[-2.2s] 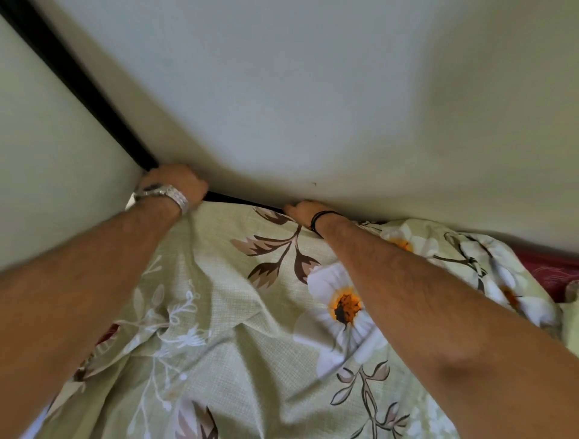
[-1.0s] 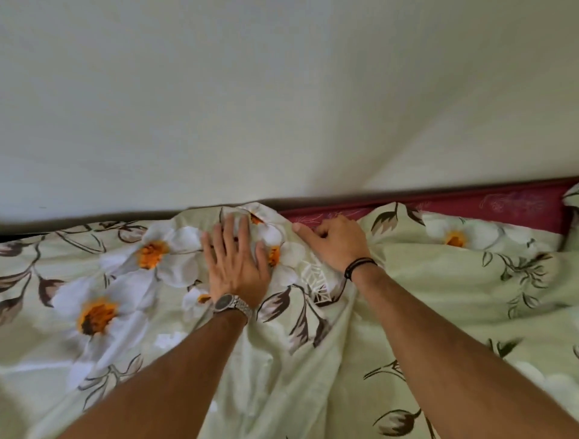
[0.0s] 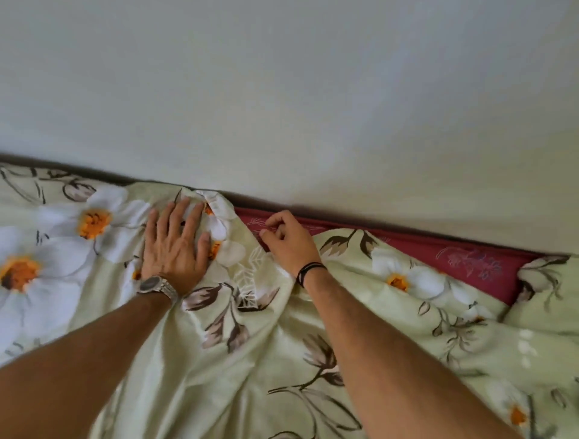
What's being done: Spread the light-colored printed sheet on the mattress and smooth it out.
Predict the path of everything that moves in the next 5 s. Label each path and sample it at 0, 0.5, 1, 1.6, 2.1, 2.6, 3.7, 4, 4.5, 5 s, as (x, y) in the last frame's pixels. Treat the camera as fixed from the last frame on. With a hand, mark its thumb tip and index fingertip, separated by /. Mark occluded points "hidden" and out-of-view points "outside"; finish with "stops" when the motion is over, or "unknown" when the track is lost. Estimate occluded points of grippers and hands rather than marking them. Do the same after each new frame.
light green floral bed sheet: (262, 326) (272, 335) (310, 340) (327, 356) (316, 351) (356, 398) (450, 431) (428, 396) (403, 363) (413, 350)
left hand: (205, 236)/(195, 206) (202, 234)/(194, 205) (330, 216)/(311, 231) (332, 228)/(317, 253) (324, 232)/(318, 248) (349, 302)/(353, 269) (515, 328)/(496, 299) (471, 263)/(466, 251) (398, 260)/(378, 244) (386, 238)/(376, 249)
right hand: (263, 233)/(268, 231) (328, 241)/(340, 221) (377, 215)/(345, 227) (374, 223)/(360, 254) (342, 256)/(346, 240) (419, 286)/(429, 285) (563, 338)/(550, 335) (531, 266)/(533, 263) (461, 259)/(465, 254) (453, 254)/(455, 250)

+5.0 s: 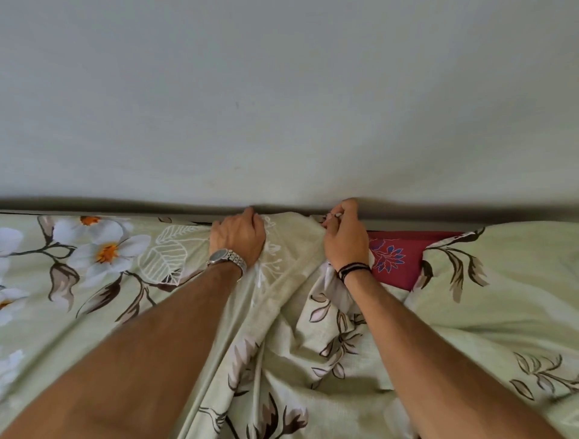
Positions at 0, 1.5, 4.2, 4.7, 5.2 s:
light green floral bed sheet: (294, 330) (252, 339) (165, 317) (162, 311) (166, 314)
left hand: (255, 213)/(252, 227) (248, 222)/(254, 209) (163, 220)/(157, 229) (156, 219)/(141, 230) (157, 226)/(150, 245)
right hand: (335, 218)/(336, 212) (292, 216)/(298, 205) (176, 219)/(183, 226) unknown

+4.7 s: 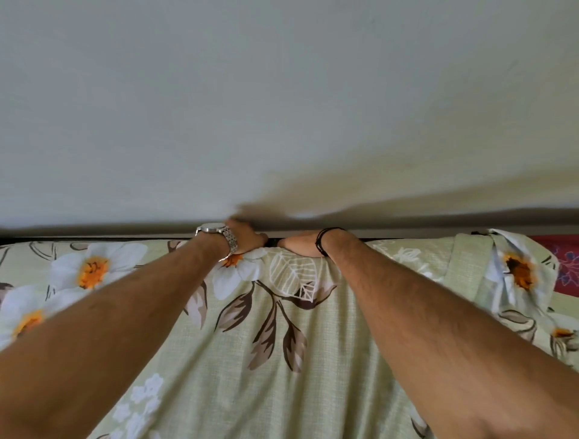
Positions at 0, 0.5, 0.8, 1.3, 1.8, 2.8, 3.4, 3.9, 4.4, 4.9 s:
light green floral bed sheet: (280, 339) (286, 343) (293, 344) (457, 388) (558, 393) outside outside outside outside outside
left hand: (266, 237)/(249, 249) (266, 244)/(257, 265) (261, 236)/(252, 252) (432, 250)/(416, 244) (497, 249)/(475, 226) (490, 239)/(452, 224) outside outside outside/(578, 235) outside/(542, 236)

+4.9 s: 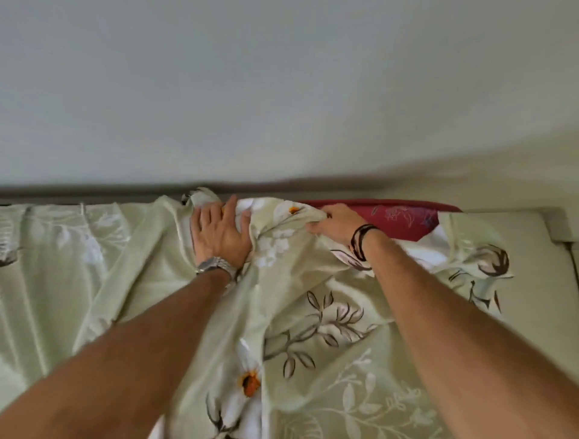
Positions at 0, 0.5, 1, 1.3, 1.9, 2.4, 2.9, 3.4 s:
light green floral bed sheet: (271, 326) (273, 317) (272, 310) (266, 302) (325, 349) (349, 332) (367, 303) (399, 294)
left hand: (243, 214)/(232, 203) (239, 211)/(234, 213) (241, 210)/(233, 209) (281, 205)/(258, 196) (475, 258)/(434, 243) (474, 229)/(469, 239) (447, 211)/(445, 188) (435, 203)/(413, 206)
right hand: (307, 228)/(312, 229) (341, 225)/(364, 238) (357, 224)/(359, 234) (372, 190)/(372, 214) (478, 225)/(455, 226) (494, 272)/(474, 236) (544, 188)/(529, 183) (483, 205)/(493, 210)

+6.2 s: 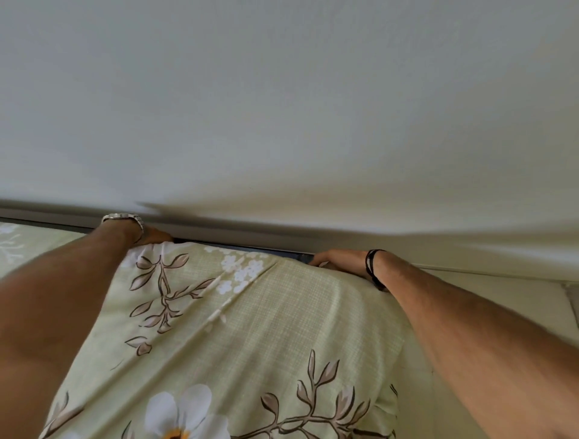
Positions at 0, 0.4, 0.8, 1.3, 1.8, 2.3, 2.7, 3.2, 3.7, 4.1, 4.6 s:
light green floral bed sheet: hidden hidden hidden (187, 345) (156, 341) outside outside outside outside outside outside

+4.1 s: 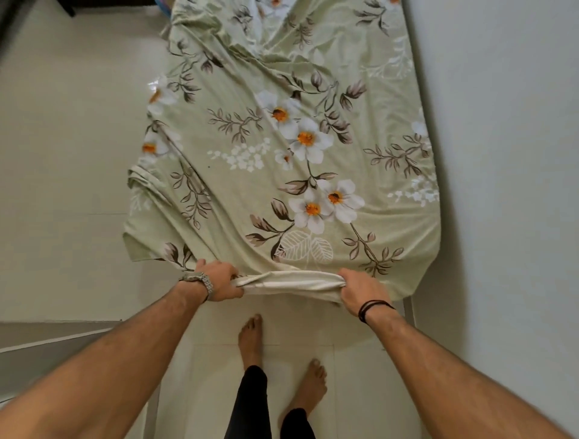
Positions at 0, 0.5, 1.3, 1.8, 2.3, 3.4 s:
light green floral bed sheet: (289, 145) (267, 151) (254, 125) (348, 120) (348, 120) outside
left hand: (243, 292)/(233, 285) (187, 277)/(182, 242) (81, 291)/(83, 295) (138, 119)/(143, 122) (88, 26)/(89, 29) outside
right hand: (352, 286)/(343, 287) (221, 282)/(223, 261) (153, 197)/(155, 189) (138, 109)/(146, 106) (113, 8)/(119, 12) outside

